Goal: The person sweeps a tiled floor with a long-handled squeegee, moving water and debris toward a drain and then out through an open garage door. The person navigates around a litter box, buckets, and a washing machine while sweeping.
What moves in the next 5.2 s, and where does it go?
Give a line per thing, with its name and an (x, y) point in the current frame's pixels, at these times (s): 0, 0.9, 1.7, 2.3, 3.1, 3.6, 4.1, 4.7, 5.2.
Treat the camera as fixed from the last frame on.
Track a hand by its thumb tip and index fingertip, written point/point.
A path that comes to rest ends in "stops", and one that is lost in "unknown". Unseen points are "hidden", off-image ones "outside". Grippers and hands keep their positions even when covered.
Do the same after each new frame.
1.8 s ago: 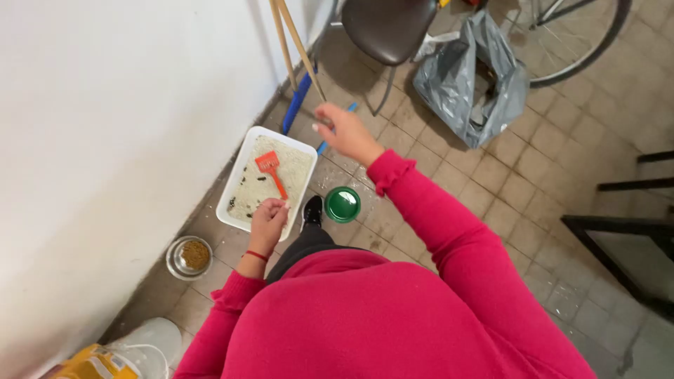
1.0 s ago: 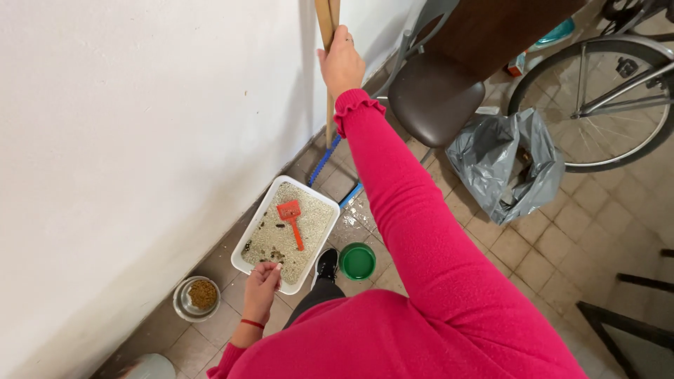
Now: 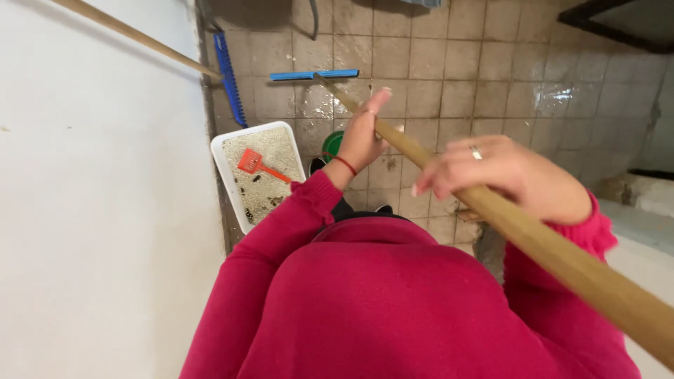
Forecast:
blue squeegee with wooden handle: (405, 145) (408, 144) (476, 201) (521, 170) (600, 223) (573, 99) (540, 141) (625, 219) (588, 155)
left hand: (397, 131)/(388, 94) (397, 158)/(391, 161) (471, 231)/(467, 233) (495, 191)/(493, 195) (539, 221)/(546, 225) (531, 86)/(539, 83) (486, 183)/(486, 183) (571, 214)/(571, 209) (523, 161)/(530, 159)
right hand: (454, 216)/(445, 202) (488, 240)/(490, 246) (566, 319)/(567, 322) (590, 283)/(595, 288) outside (603, 121)/(609, 116) (599, 239)/(601, 235) outside (604, 214)/(604, 215)

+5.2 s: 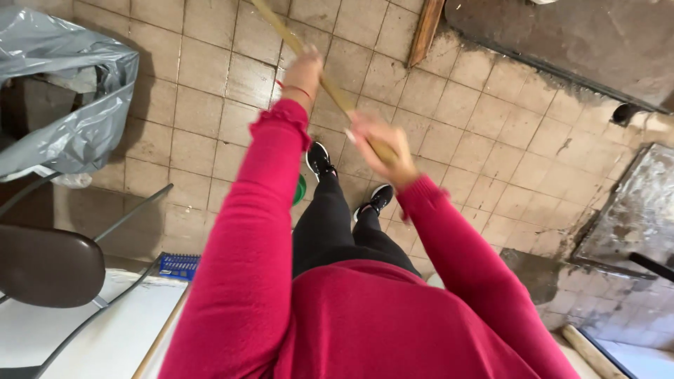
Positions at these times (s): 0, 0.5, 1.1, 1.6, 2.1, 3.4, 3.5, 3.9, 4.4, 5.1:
blue squeegee with wooden handle: (295, 44) (423, 203) (393, 202) (507, 262) (592, 290) (588, 313) (557, 305) (489, 299) (398, 330) (420, 292)
left hand: (313, 70)/(316, 54) (442, 232)/(439, 230) (393, 200)/(394, 192) (473, 237)/(477, 237) (565, 264)/(574, 263) (583, 296)/(563, 288) (550, 285)/(535, 280) (480, 273)/(474, 273) (411, 291)/(408, 296) (431, 258)/(418, 249)
right hand: (350, 139)/(351, 141) (529, 360)/(529, 363) (517, 303)/(512, 303) (627, 370)/(619, 364) outside outside outside/(576, 375) (506, 375)/outside outside outside

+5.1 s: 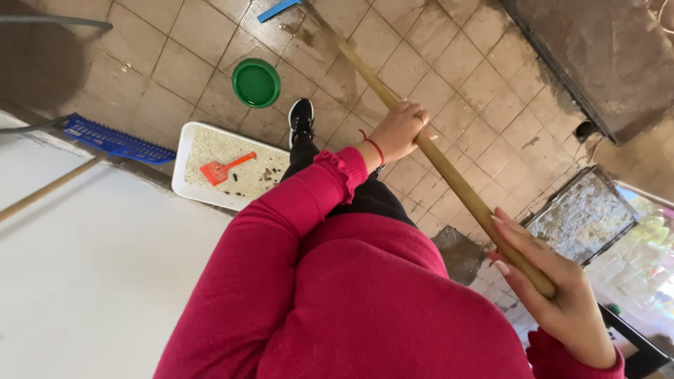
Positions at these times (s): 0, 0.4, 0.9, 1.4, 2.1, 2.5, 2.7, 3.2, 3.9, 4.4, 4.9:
blue squeegee with wooden handle: (427, 145) (461, 170) (435, 159) (425, 140) (380, 74) (474, 169) (493, 173) (419, 162) (394, 155) (353, 142) (347, 148)
green plastic bowl: (256, 82) (256, 82) (256, 82) (256, 82) (256, 82) (256, 82) (256, 82) (296, 117) (266, 116) (227, 121) hidden
left hand: (436, 135)/(422, 126) (479, 189)/(477, 191) (450, 168)/(442, 175) (437, 153)/(434, 155) (382, 88)/(379, 86) (499, 192)/(491, 202) (515, 196)/(513, 197) (446, 169)/(446, 171) (425, 155)/(422, 159) (375, 139)/(378, 144) (372, 147)/(373, 151)
right hand: (499, 273)/(493, 225) (571, 304)/(576, 282) (510, 274)/(511, 255) (501, 252)/(502, 233) (460, 185)/(456, 163) (591, 321)/(586, 292) (657, 343)/(647, 305) (588, 280)/(577, 248) (550, 268)/(540, 237) (498, 238)/(488, 215) (485, 242)/(472, 219)

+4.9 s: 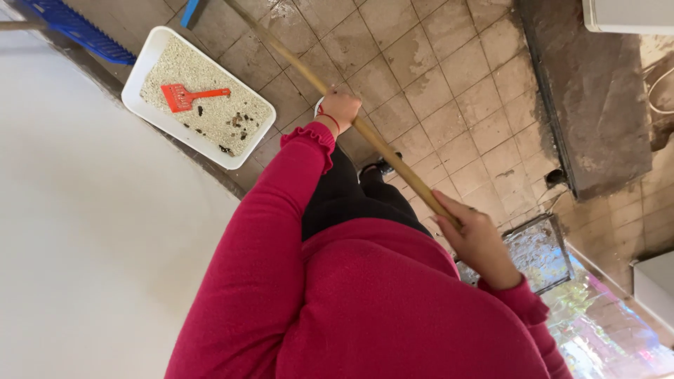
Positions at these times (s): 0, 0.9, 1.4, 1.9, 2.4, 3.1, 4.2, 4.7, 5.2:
blue squeegee with wooden handle: (320, 84) (491, 219) (459, 233) (562, 259) (479, 164) (506, 205) (492, 243) (542, 317) (484, 242)
left hand: (350, 104)/(350, 110) (505, 227)/(504, 229) (434, 200)/(429, 202) (525, 227)/(527, 232) (429, 130)/(437, 124) (467, 190)/(468, 190) (446, 209)/(442, 210) (505, 285)/(504, 279) (417, 199)/(428, 190)
right hand: (437, 220)/(432, 192) (632, 372)/(631, 345) (563, 319)/(554, 300) outside/(669, 353) (560, 280)/(558, 276) (598, 322)/(596, 321) (570, 355)/(563, 362) outside (588, 344)/(576, 348)

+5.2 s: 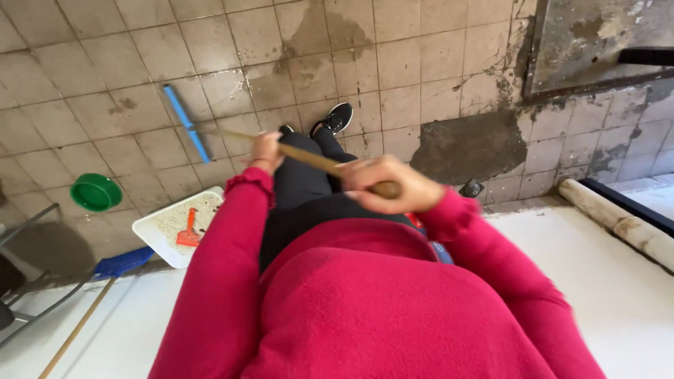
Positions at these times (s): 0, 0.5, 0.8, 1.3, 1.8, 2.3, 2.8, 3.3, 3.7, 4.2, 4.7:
blue squeegee with wooden handle: (290, 152) (489, 83) (473, 63) outside outside outside (444, 51) outside outside (632, 19) outside
left hand: (284, 152)/(284, 134) (473, 79)/(489, 66) (459, 47)/(468, 36) outside outside outside (378, 85)/(382, 62) (663, 13)/outside outside (520, 55)/(524, 43) outside
right hand: (353, 191)/(367, 201) (672, 163)/(645, 165) (671, 247)/(666, 256) outside outside outside outside outside outside outside outside

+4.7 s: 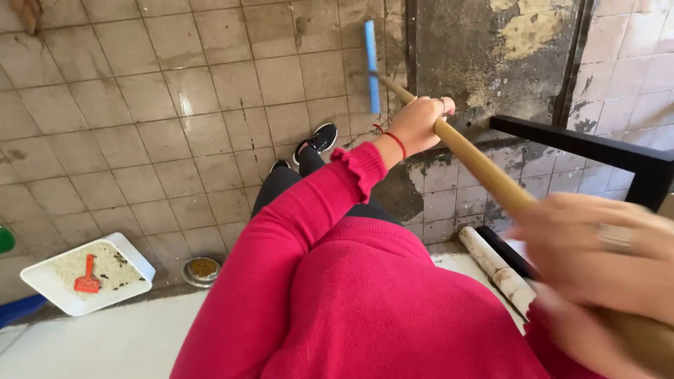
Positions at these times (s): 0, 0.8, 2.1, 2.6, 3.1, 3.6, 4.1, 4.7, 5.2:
blue squeegee with wooden handle: (451, 137) (387, 88) outside outside (423, 3) (509, 7) (368, 17) outside (666, 37)
left hand: (438, 119)/(446, 114) (368, 95)/(378, 75) (371, 39)/(382, 28) (460, 25)/(469, 6) (383, 38)/(389, 39) (453, 42)/(465, 36) (340, 57)/(351, 39) (559, 20)/(578, 3) (629, 33)/(652, 8)
right hand: (534, 275)/(527, 261) (481, 131)/(482, 134) outside outside outside/(586, 30) outside (502, 9)/(517, 14) outside unknown

